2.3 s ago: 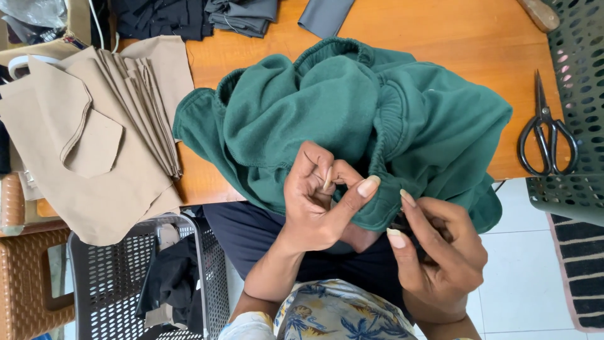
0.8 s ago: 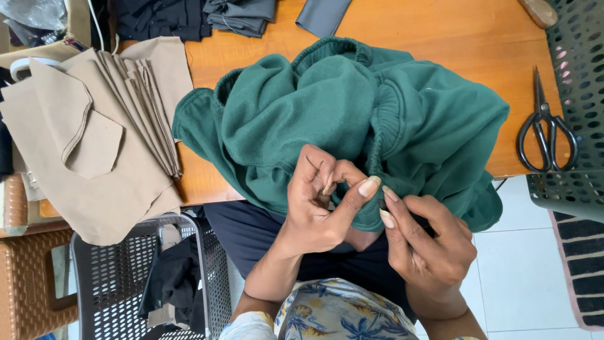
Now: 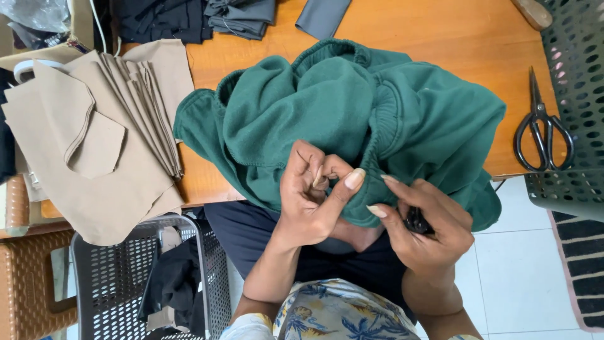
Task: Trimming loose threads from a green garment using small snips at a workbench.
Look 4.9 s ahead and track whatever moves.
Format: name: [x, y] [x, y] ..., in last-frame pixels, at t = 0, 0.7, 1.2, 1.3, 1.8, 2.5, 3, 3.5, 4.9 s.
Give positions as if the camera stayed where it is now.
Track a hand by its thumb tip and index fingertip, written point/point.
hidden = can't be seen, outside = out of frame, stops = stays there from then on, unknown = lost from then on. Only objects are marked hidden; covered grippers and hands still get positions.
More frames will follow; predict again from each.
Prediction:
small black thread snips: [417, 222] [423, 208] [414, 219] [411, 224] [447, 215] [417, 222] [418, 222] [420, 220] [423, 217]
left hand: [357, 176]/[318, 178] [373, 203]/[363, 173] [373, 216]/[375, 161] [370, 217]/[374, 163] [369, 210]/[373, 160] [369, 196]/[378, 169] [369, 188]/[378, 163] [373, 189]/[378, 162] [372, 190]/[353, 183]
right hand: [373, 204]/[390, 180] [395, 178]/[396, 191] [369, 200]/[384, 186] [373, 196]/[377, 188] [415, 181]/[416, 193] [393, 225]/[394, 203] [394, 210]/[396, 195] [396, 212]/[396, 197] [399, 210]/[396, 198]

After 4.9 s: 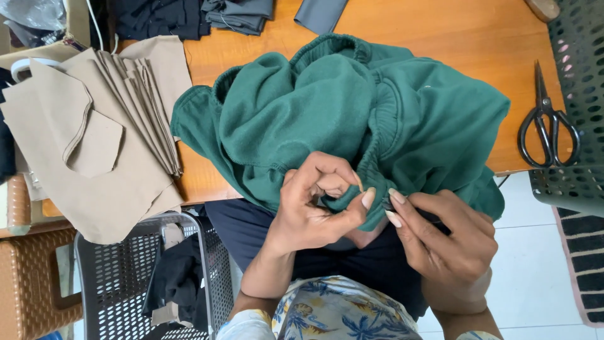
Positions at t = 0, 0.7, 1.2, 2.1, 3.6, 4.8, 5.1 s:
green sweatpants: [342, 130] [342, 130] [341, 130] [339, 131] [314, 145] [355, 97] [351, 111]
small black thread snips: [423, 216] [422, 216] [420, 219] [424, 285] [403, 154] outside outside
left hand: [371, 189]/[351, 182] [367, 193]/[338, 184] [361, 188]/[333, 181] [354, 184]/[334, 180] [330, 204]/[328, 189] [298, 114]/[290, 100] [247, 142]/[203, 148]
right hand: [399, 210]/[395, 197] [394, 211]/[392, 201] [404, 219]/[404, 202] [369, 284]/[383, 272] [337, 178]/[368, 187] [573, 18]/[576, 81] [579, 24]/[584, 68]

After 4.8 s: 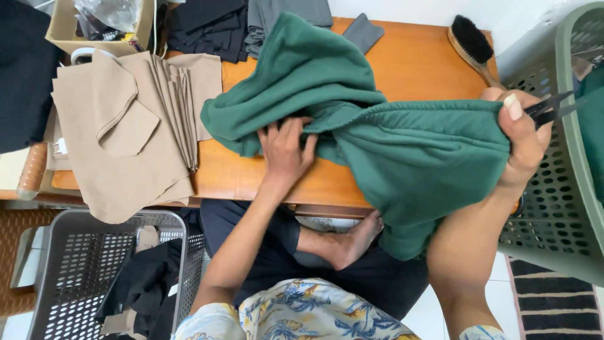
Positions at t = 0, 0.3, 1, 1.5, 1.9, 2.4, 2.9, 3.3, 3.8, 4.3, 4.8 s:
green sweatpants: [363, 127] [360, 136] [359, 155] [343, 153] [348, 157] [345, 145] [330, 137] [327, 142] [327, 141] [329, 140] [329, 134]
small black thread snips: [547, 110] [566, 118] [555, 148] [513, 149] [526, 155] [467, 197] [417, 203] [416, 218] [429, 208] [446, 205] [401, 192]
left hand: [312, 135]/[308, 123] [281, 143]/[245, 143] [231, 140]/[201, 140] [313, 156]/[332, 99] [365, 188]/[347, 168] [346, 171]/[334, 173] [347, 186]/[348, 193] [346, 192]/[350, 201] [347, 185]/[341, 194] [343, 183]/[340, 192] [357, 175]/[359, 180]
right hand: [507, 99]/[510, 138] [518, 106]/[521, 136] [506, 139]/[519, 169] [477, 144]/[481, 164] [490, 151]/[477, 162] [411, 167]/[426, 158] [363, 192]/[360, 186] [367, 197]/[357, 201] [390, 200]/[391, 199] [388, 206]/[406, 194] [353, 202]/[366, 138]

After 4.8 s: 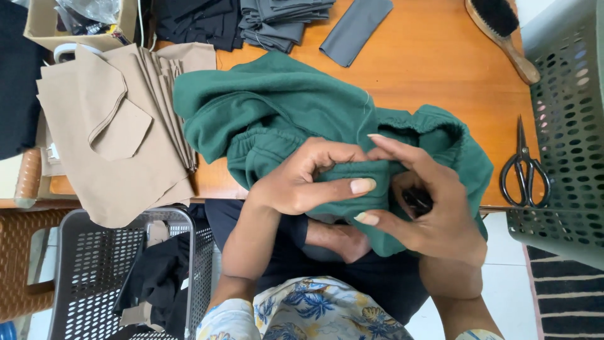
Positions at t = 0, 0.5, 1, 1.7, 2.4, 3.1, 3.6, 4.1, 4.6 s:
green sweatpants: [335, 137] [349, 151] [358, 155] [356, 152] [346, 138] [347, 156] stops
small black thread snips: [418, 200] [547, 193] [585, 157] [563, 144] [398, 188] [497, 174] [494, 169] [479, 170] [478, 180]
left hand: [368, 184]/[369, 188] [319, 173]/[300, 162] [272, 160]/[247, 179] [300, 162]/[284, 177] [349, 183]/[330, 189] [295, 165]/[267, 177] [287, 162]/[275, 176] [304, 163]/[289, 170] [296, 150]/[285, 158]
right hand: [363, 211]/[378, 138] [477, 162]/[508, 165] [538, 130]/[567, 158] [512, 110]/[545, 119] [352, 195]/[356, 149] [445, 148]/[452, 161] [444, 144]/[448, 156] [437, 148]/[437, 159] [436, 152]/[436, 162]

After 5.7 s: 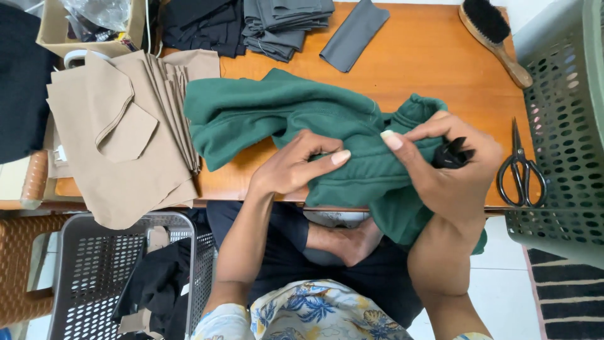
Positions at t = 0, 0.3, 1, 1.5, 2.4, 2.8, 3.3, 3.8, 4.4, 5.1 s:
green sweatpants: [344, 142] [362, 151] [364, 157] [357, 160] [356, 160] [357, 157] [362, 146] [365, 144] [357, 142] [355, 139]
small black thread snips: [453, 154] [541, 151] [553, 132] [429, 178] [487, 146] [469, 133] [435, 212] [390, 226] [394, 206] [417, 226]
left hand: [349, 153]/[311, 161] [340, 178]/[319, 161] [331, 168]/[323, 169] [346, 143]/[367, 152] [329, 186]/[322, 176] [344, 166]/[324, 169] [354, 126]/[331, 147] [345, 110]/[348, 125] [340, 110]/[351, 137] [337, 110]/[343, 131]
right hand: [392, 133]/[407, 144] [479, 110]/[490, 121] [500, 92]/[505, 85] [372, 175]/[377, 126] [436, 127]/[442, 127] [423, 113]/[430, 113] [393, 172]/[413, 160] [350, 187]/[350, 179] [366, 172]/[355, 167] [367, 241]/[368, 220]

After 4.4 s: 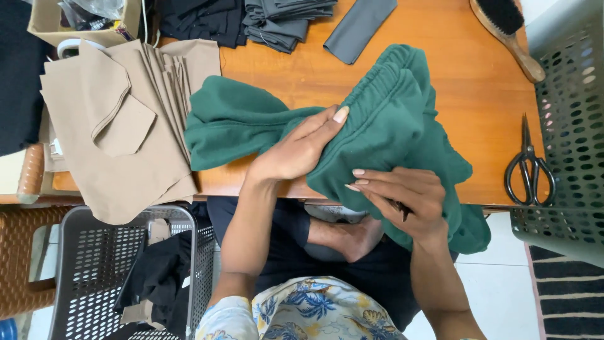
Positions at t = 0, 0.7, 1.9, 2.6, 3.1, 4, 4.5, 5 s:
green sweatpants: [363, 142] [361, 138] [349, 149] [351, 140] [356, 138] stops
small black thread snips: [401, 210] [424, 231] [447, 187] [436, 209] [416, 188] [416, 190] [418, 192] [422, 192]
left hand: [346, 108]/[357, 135] [342, 107]/[348, 130] [335, 173]/[330, 190] [369, 174]/[323, 189] [382, 175]/[339, 190] [382, 179]/[338, 194] [384, 180]/[332, 191] [385, 182]/[337, 194]
right hand: [372, 173]/[361, 168] [371, 245]/[373, 223] [401, 164]/[411, 164] [436, 213]/[427, 171] [410, 189]/[408, 166] [403, 197]/[409, 172] [405, 198]/[411, 173] [406, 192]/[414, 173]

